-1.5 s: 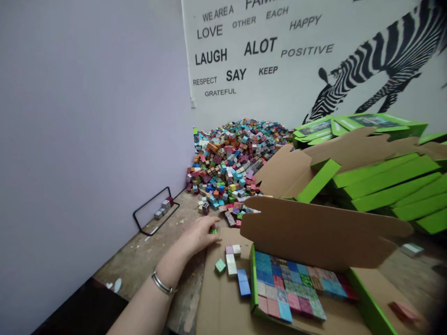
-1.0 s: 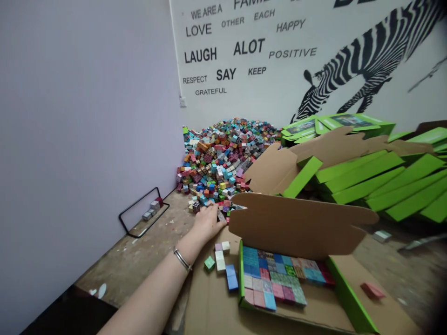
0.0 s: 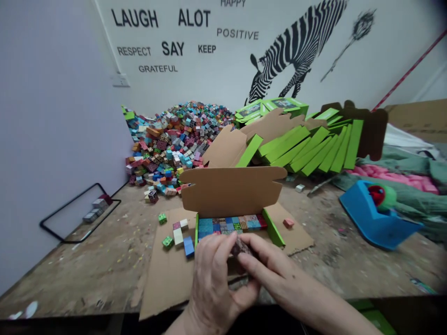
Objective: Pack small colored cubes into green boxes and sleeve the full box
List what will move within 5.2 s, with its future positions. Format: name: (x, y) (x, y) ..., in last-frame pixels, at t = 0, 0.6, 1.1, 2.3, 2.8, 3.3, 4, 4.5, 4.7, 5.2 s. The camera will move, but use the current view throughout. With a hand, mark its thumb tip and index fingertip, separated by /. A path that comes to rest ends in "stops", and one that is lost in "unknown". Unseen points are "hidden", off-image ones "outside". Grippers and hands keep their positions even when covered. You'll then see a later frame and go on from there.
green patterned cube: (162, 219) (162, 219) (162, 219) (163, 220) (157, 232) (165, 247) (263, 259) (250, 240) stops
green patterned cube: (168, 243) (168, 243) (168, 243) (171, 225) (165, 229) (179, 242) (273, 259) (257, 239) stops
dark brown patterned cubes: (240, 248) (253, 237) stops
left hand: (253, 271)/(235, 236) (252, 271)/(240, 242) (250, 274)/(241, 243) (168, 231)/(164, 207) (167, 231)/(167, 226) (177, 251)/(177, 236) (255, 286)/(243, 240) (257, 275)/(245, 243) (256, 274)/(245, 243) (255, 278)/(247, 245)
right hand: (244, 256)/(231, 238) (260, 239)/(251, 233) (257, 235)/(252, 231) unknown

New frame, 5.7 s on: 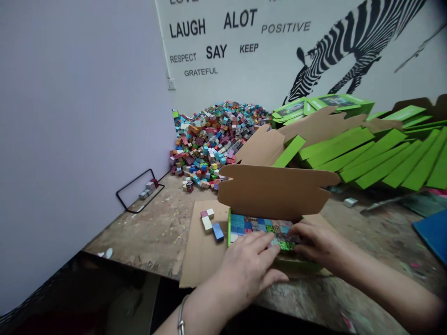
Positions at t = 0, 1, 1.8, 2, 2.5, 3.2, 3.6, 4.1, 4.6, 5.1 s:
pair of blue cubes: (218, 232) (210, 221) (266, 232) (275, 246) (266, 250) stops
cream and magenta cube strip: (207, 221) (207, 221) (207, 221) (207, 221) (207, 221) (207, 221) (207, 221) (207, 232) (219, 236) (205, 239)
white cube: (210, 213) (210, 213) (210, 213) (210, 213) (210, 213) (210, 213) (210, 213) (213, 219) (231, 209) (202, 220)
left hand: (283, 278)/(278, 247) (209, 229)/(210, 219) (246, 249)/(246, 222) (252, 263)/(256, 239) (255, 259)/(261, 246) (256, 260)/(260, 252) (215, 234)/(213, 217) (214, 244)/(205, 211) (224, 249)/(213, 209) (211, 252)/(194, 220)
right hand: (298, 245)/(289, 238) (288, 308)/(283, 316) (270, 237)/(264, 230) (279, 248)/(275, 242) (274, 251)/(268, 248) (271, 248)/(271, 251) (273, 240)/(272, 245) (231, 235)/(222, 219) (234, 214)/(230, 210) (206, 223)/(202, 220)

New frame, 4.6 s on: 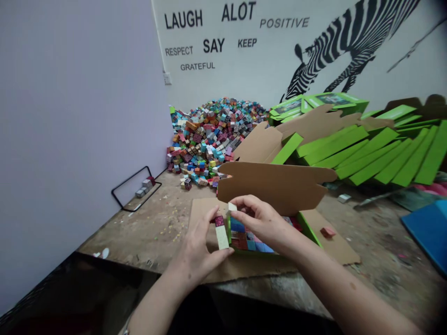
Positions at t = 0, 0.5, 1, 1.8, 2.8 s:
cream and magenta cube strip: (221, 234) (206, 236) (204, 236) hidden (280, 243)
white cube: (233, 207) (203, 217) (195, 222) hidden hidden
left hand: (226, 247)/(214, 207) (211, 249)/(194, 217) (205, 253)/(192, 225) (195, 254)/(187, 230) (273, 270)/(268, 241)
right hand: (236, 212)/(231, 207) (206, 220)/(203, 218) (200, 221)/(198, 223) unknown

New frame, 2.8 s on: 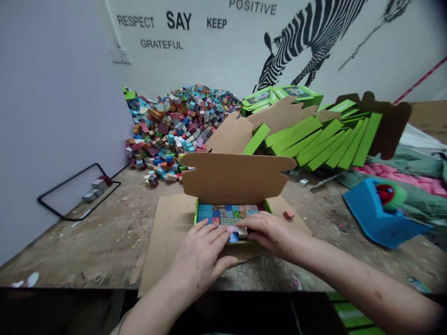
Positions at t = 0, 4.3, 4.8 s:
cream and magenta cube strip: (243, 233) (256, 237) (256, 237)
pair of cream cubes: hidden (130, 218) (124, 232)
left hand: (236, 260)/(233, 232) (136, 224)/(129, 206) (128, 241)/(123, 219)
right hand: (247, 234)/(234, 228) (189, 275)/(184, 281) (124, 224)/(130, 221)

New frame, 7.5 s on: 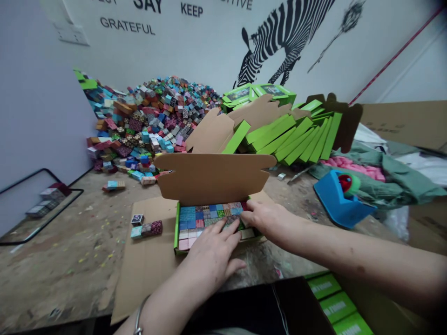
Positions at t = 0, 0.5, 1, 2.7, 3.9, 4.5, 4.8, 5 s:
black and white patterned cube: (138, 220) (138, 220) (138, 220) (138, 220) (175, 213) (247, 214) (248, 213) (251, 217)
left hand: (244, 265)/(243, 235) (237, 262)/(241, 235) (244, 263)/(247, 223) (252, 254)/(253, 224) (243, 252)/(246, 221) (243, 255)/(255, 224) (240, 254)/(254, 225) (238, 253)/(252, 226)
right hand: (254, 226)/(246, 222) (248, 225)/(246, 226) (254, 225)/(243, 211) unknown

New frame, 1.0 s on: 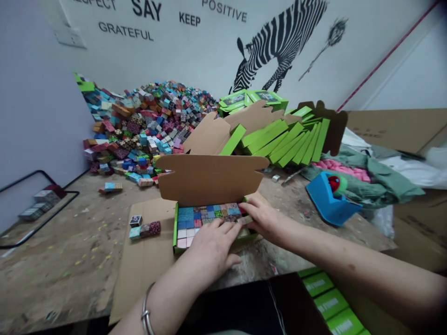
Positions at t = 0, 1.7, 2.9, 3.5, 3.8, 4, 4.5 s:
black and white patterned cube: (136, 221) (136, 221) (175, 212) (244, 214) (244, 213) (247, 216) (247, 216)
left hand: (241, 260)/(243, 221) (248, 252)/(249, 223) (240, 250)/(242, 220) (239, 252)/(250, 222) (237, 252)/(250, 223) (235, 251)/(248, 225) (245, 243)/(249, 225)

